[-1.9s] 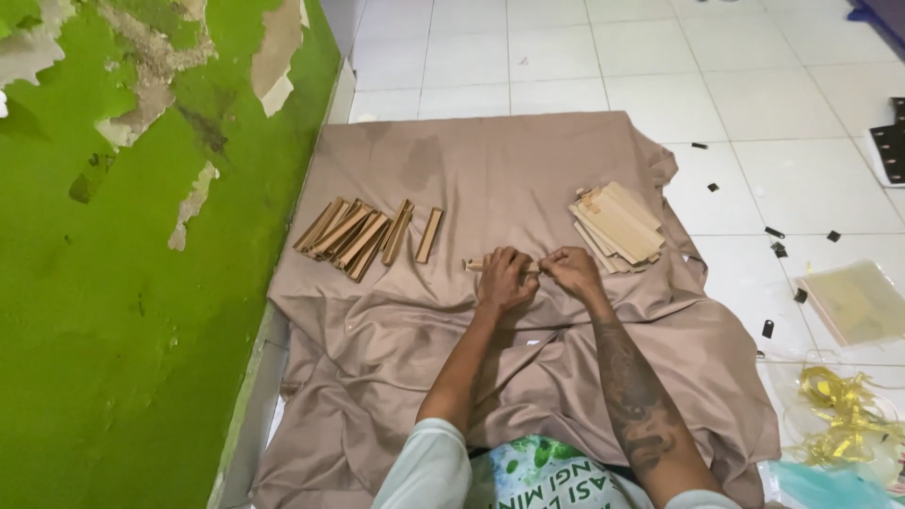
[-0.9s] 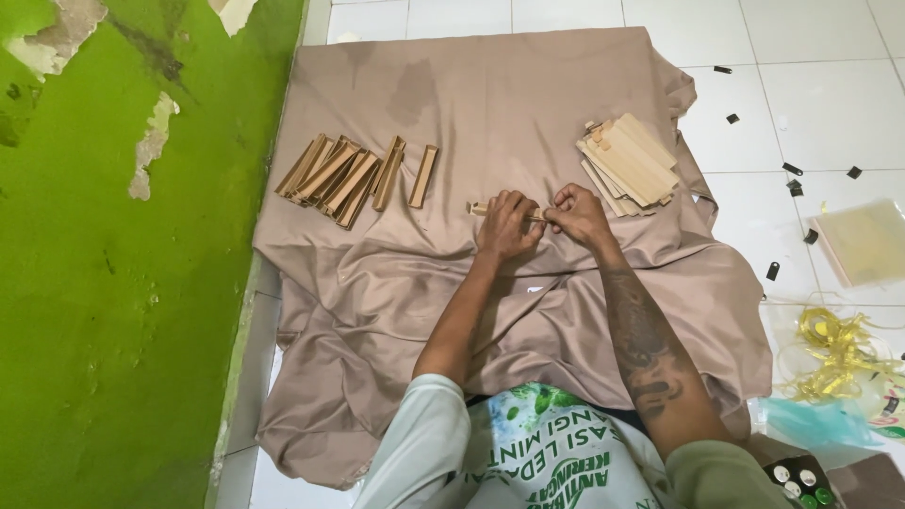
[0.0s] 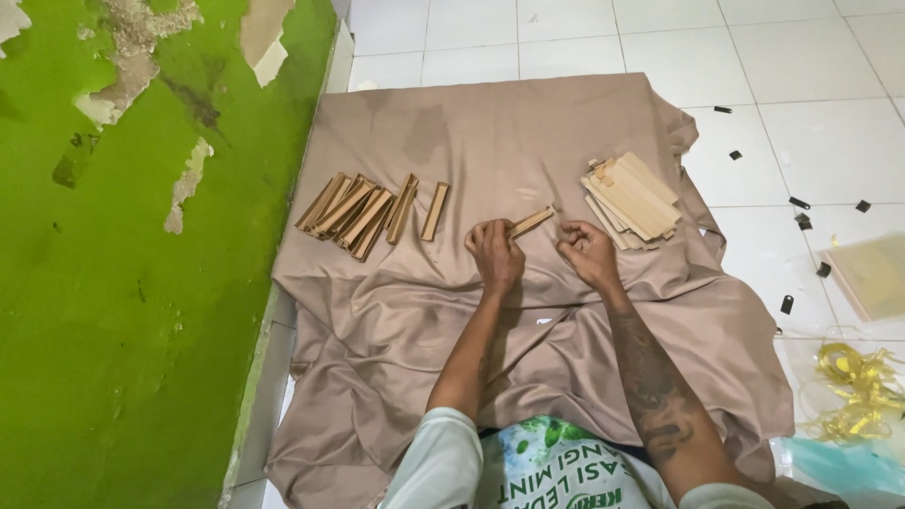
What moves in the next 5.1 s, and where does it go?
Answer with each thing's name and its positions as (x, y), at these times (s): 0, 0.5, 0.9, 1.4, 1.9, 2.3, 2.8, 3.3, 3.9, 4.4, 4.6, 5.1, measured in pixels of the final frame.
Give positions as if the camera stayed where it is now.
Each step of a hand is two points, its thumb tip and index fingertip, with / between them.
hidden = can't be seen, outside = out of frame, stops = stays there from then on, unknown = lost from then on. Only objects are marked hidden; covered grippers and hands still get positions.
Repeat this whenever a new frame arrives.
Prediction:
narrow folded cardboard box: (522, 226) (514, 244) (516, 244) (513, 241) (518, 242) (518, 243) (523, 243) (533, 250) (422, 206) (405, 223) stops
left hand: (510, 243)/(512, 229) (541, 248)/(541, 236) (544, 256)/(539, 240) (540, 248)/(539, 237) (545, 256)/(544, 238) (544, 259)/(543, 241) (534, 254)/(533, 238) (513, 256)/(511, 247) (413, 227)/(408, 216) (518, 233)/(500, 212) stops
right hand: (559, 244)/(561, 223) (559, 248)/(551, 233) (562, 247)/(556, 239) (551, 250)/(545, 238) (558, 249)/(553, 227) (544, 245)/(549, 234) (548, 254)/(546, 236) (544, 261)/(542, 244) (544, 251)/(547, 241) (547, 249)/(547, 243) (552, 250)/(553, 240) (634, 236)/(640, 213)

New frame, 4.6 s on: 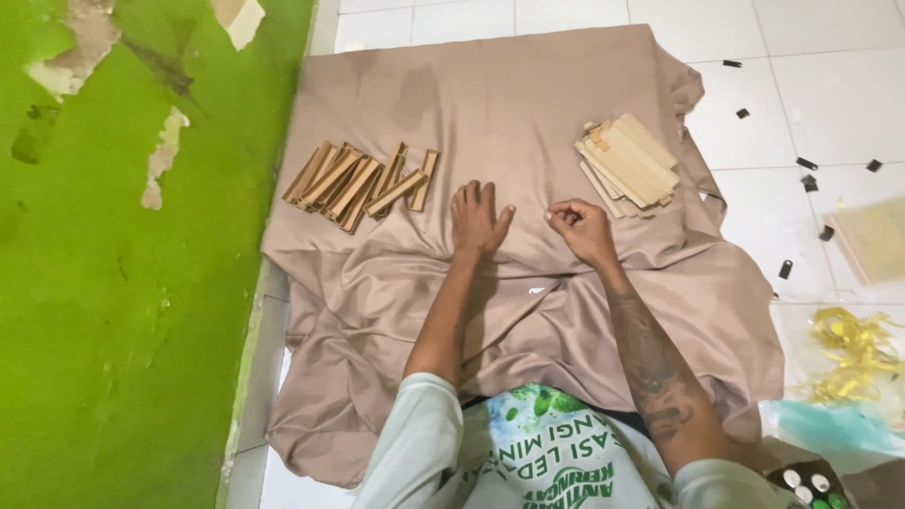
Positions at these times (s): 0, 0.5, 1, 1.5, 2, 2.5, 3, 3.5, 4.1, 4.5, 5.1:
tan cardboard box blank: (636, 158) (640, 154) (635, 157) (638, 153) (525, 202) stops
left hand: (513, 207)/(492, 185) (510, 206)/(492, 186) (508, 207)/(490, 187) (506, 207)/(488, 188) (509, 220)/(508, 209) (505, 218)/(491, 216) (493, 212)/(489, 213) (485, 211)/(488, 200) (494, 216)/(484, 216) (477, 213)/(479, 201) (498, 219)/(490, 223)
right hand: (548, 219)/(549, 209) (634, 203)/(640, 179) (637, 209)/(647, 188) (655, 196)/(652, 180) (545, 220)/(541, 207) (557, 214)/(560, 209) (558, 209)/(562, 204) (560, 218)/(561, 209) (560, 220)/(560, 211) (561, 215)/(562, 209) (558, 212)/(565, 206)

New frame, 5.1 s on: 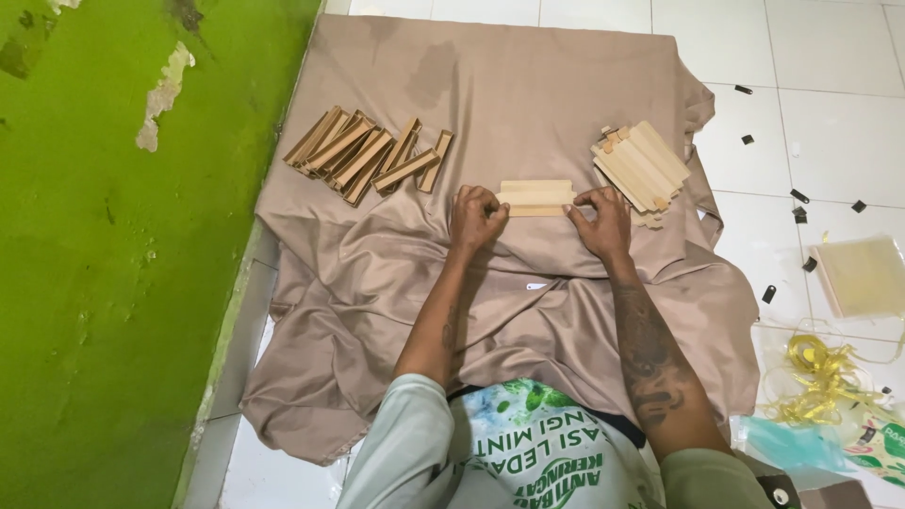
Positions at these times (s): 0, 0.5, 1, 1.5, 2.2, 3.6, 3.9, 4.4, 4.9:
left hand: (506, 208)/(496, 211) (516, 211)/(503, 201) (524, 216)/(525, 212) (524, 229)/(522, 214) (522, 241)/(525, 213) (510, 210)/(507, 206) (512, 207)/(504, 209) (512, 206)/(500, 193) (514, 205)/(499, 186)
right hand: (567, 209)/(575, 204) (551, 211)/(566, 200) (550, 213)/(543, 214) (547, 224)/(546, 211) (540, 228)/(539, 212) (563, 214)/(569, 200) (564, 208)/(570, 207) (560, 206)/(576, 206) (551, 208)/(575, 197)

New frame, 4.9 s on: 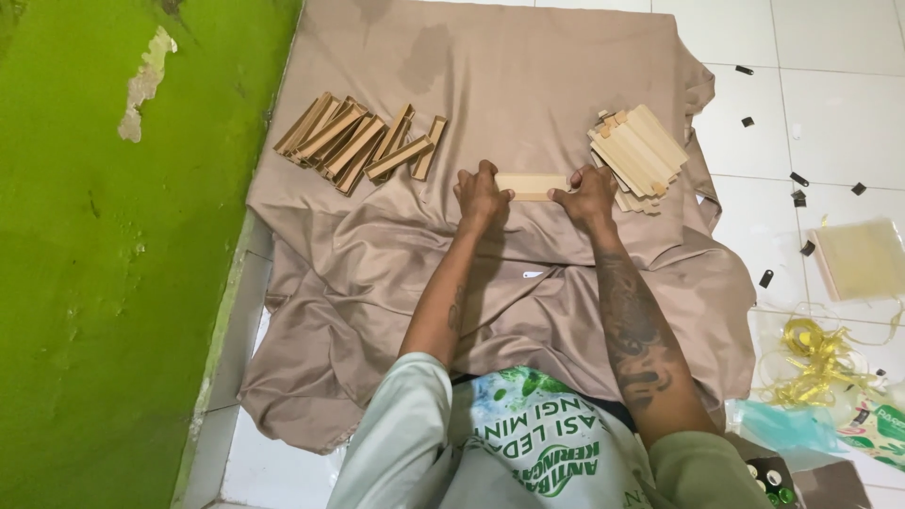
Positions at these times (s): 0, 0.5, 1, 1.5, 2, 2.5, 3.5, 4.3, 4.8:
left hand: (511, 194)/(496, 174) (507, 188)/(487, 174) (539, 202)/(509, 172) (521, 208)/(517, 183) (516, 208)/(516, 184) (504, 206)/(521, 199) (516, 201)/(517, 193) (526, 221)/(525, 199) (551, 248)/(541, 205)
right hand: (549, 196)/(573, 185) (559, 190)/(565, 188) (550, 207)/(551, 195) (567, 213)/(568, 159) (551, 208)/(550, 189) (552, 204)/(556, 191) (555, 206)/(553, 195) (569, 205)/(568, 197) (567, 213)/(548, 207)

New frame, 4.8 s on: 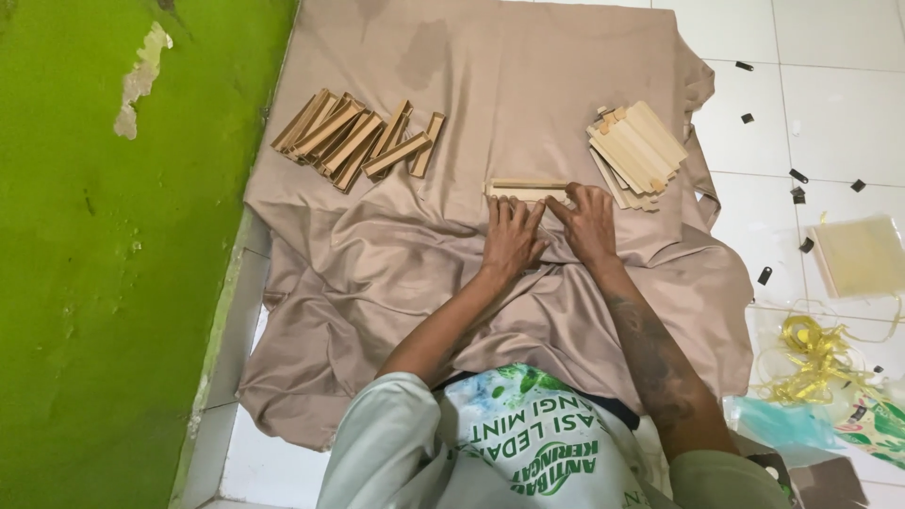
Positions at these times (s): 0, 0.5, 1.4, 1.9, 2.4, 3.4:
tan cardboard box blank: (530, 192) (532, 190) (536, 212) (531, 211) (528, 206) (527, 204)
left hand: (550, 244)/(540, 201) (540, 231)/(503, 200) (502, 215)/(501, 211) (500, 210)/(495, 208) (509, 212)/(486, 198) (489, 208)/(479, 192)
right hand: (566, 208)/(547, 203) (564, 216)/(563, 204) (561, 228)/(564, 220) (558, 216)/(563, 217) (533, 217)/(573, 206) (568, 217)/(568, 196)

